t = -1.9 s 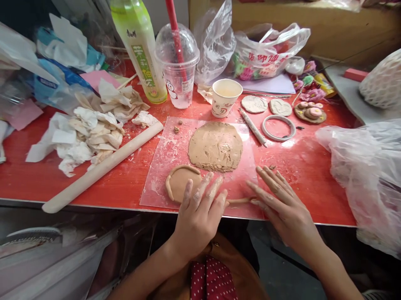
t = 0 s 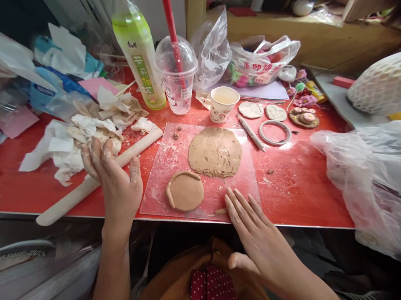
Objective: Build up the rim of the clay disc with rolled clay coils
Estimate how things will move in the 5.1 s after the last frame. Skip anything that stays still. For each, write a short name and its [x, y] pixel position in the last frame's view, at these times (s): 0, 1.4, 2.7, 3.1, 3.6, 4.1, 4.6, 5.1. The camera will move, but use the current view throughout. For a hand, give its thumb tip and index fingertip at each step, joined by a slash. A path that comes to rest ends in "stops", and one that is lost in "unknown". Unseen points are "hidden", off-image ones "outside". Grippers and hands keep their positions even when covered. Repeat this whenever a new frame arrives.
rolled brown clay coil: [233, 212] [233, 198] [207, 211] [195, 204] [194, 206] [195, 203] stops
left hand: [138, 162]/[112, 140] [150, 173]/[128, 150] [189, 224]/[191, 218] [179, 210]/[181, 204] [173, 216]/[173, 208] [174, 215]/[178, 209] [174, 213]/[180, 207] [172, 211]/[174, 205]
right hand: [219, 255]/[223, 194] [242, 204]/[235, 168] [227, 202]/[223, 202] [212, 189]/[208, 190] [211, 188]/[207, 188] [211, 191]/[211, 191] [205, 183]/[201, 175] [218, 216]/[212, 186]

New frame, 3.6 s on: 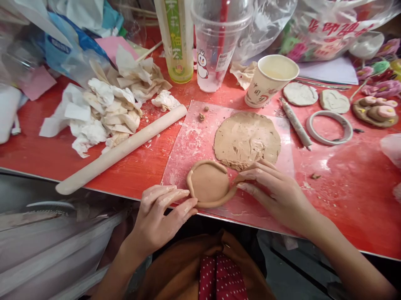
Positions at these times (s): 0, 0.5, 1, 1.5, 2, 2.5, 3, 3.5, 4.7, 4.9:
left hand: [190, 206]/[194, 199] [192, 206]/[199, 201] [192, 204]/[201, 200] [190, 201]/[195, 197] [192, 200]/[192, 190] [193, 201]/[190, 190] [193, 202]/[193, 192] [201, 208]/[204, 199] [187, 204]/[191, 193] [197, 207]/[200, 199]
right hand: [242, 184]/[236, 184] [242, 188]/[240, 188] [233, 177]/[229, 168] [247, 218]/[246, 183] [235, 214]/[237, 179] [234, 211]/[237, 176] [230, 221]/[229, 189] [234, 225]/[233, 195] [223, 228]/[218, 203] [224, 229]/[223, 205]

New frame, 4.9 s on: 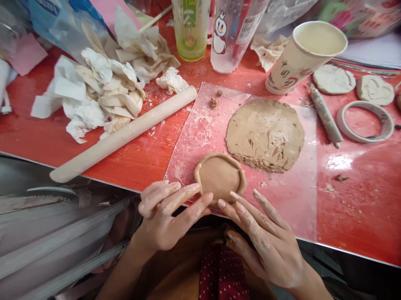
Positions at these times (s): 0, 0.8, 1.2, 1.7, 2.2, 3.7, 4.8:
rolled brown clay coil: [228, 200] [308, 211] [298, 207] [296, 208] [298, 209] [285, 203] [284, 226]
left hand: [203, 203]/[209, 196] [292, 221]/[297, 205] [200, 193]/[205, 175] [167, 185]/[164, 167] [172, 186]/[169, 169] [253, 229]/[256, 205] [246, 230]/[258, 224]
right hand: [232, 229]/[239, 207] [316, 221]/[315, 197] [251, 267]/[259, 216] [250, 271]/[259, 210] [244, 282]/[258, 207] [293, 261]/[307, 195] [320, 216]/[308, 209]

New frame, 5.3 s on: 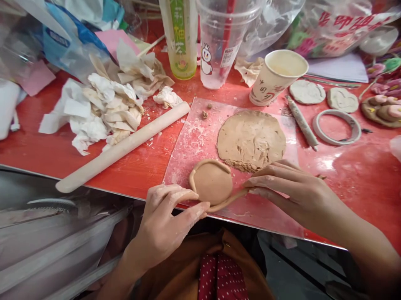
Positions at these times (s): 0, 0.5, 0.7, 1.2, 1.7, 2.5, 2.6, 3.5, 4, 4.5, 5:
left hand: [199, 209]/[207, 204] [197, 206]/[198, 196] [195, 207]/[200, 200] [194, 210]/[201, 205] [193, 203]/[198, 199] [184, 207]/[193, 211] [187, 206]/[196, 208] [201, 206]/[204, 197] [206, 210]/[204, 192] [216, 164]/[226, 168] [208, 154]/[221, 156]
right hand: [258, 190]/[246, 187] [250, 182]/[238, 177] [246, 178]/[235, 168] [236, 173]/[228, 162] [250, 206]/[244, 177] [234, 199]/[234, 174] [233, 199]/[233, 172] [236, 198]/[243, 166] [242, 198]/[256, 164] stops

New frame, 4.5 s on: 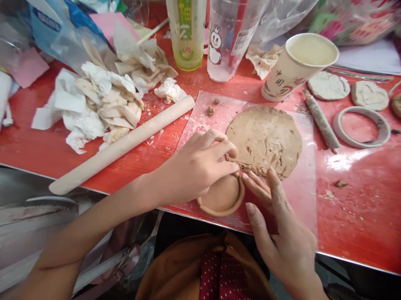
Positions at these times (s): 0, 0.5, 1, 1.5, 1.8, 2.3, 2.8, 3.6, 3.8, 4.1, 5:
rolled brown clay coil: [231, 211] [231, 211] [231, 211] [231, 211] [231, 211] [228, 210] [227, 211] [242, 209] [260, 202] [319, 182] [283, 203]
left hand: [223, 167]/[234, 171] [215, 156]/[229, 159] [182, 155]/[206, 161] [191, 192]/[207, 183] [185, 193]/[204, 183] [186, 204]/[204, 193] [209, 215]/[218, 207] [234, 213]/[244, 205] [266, 211]/[270, 199] unknown
right hand: [250, 205]/[273, 169] [251, 205]/[270, 168] [254, 205]/[281, 168] [249, 208]/[274, 171] [246, 208]/[270, 172] [236, 227]/[241, 200] [237, 228]/[248, 205] [245, 212]/[235, 199] [260, 208]/[251, 198] [313, 210]/[309, 196] outside

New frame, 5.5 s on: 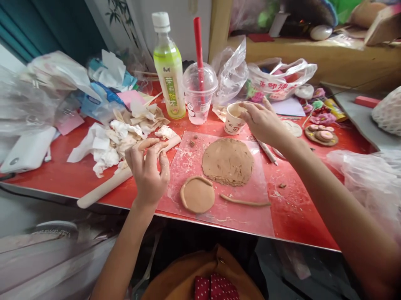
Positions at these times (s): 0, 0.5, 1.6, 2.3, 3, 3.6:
left hand: [165, 155]/[169, 144] [159, 156]/[159, 145] [157, 156]/[157, 149] [158, 157]/[156, 149] [154, 159]/[156, 151] [156, 159]/[160, 153]
right hand: [243, 113]/[236, 105] [245, 160]/[231, 145] [231, 210]/[217, 187] [267, 125]/[258, 110] [247, 115]/[245, 107] [225, 208]/[214, 186]

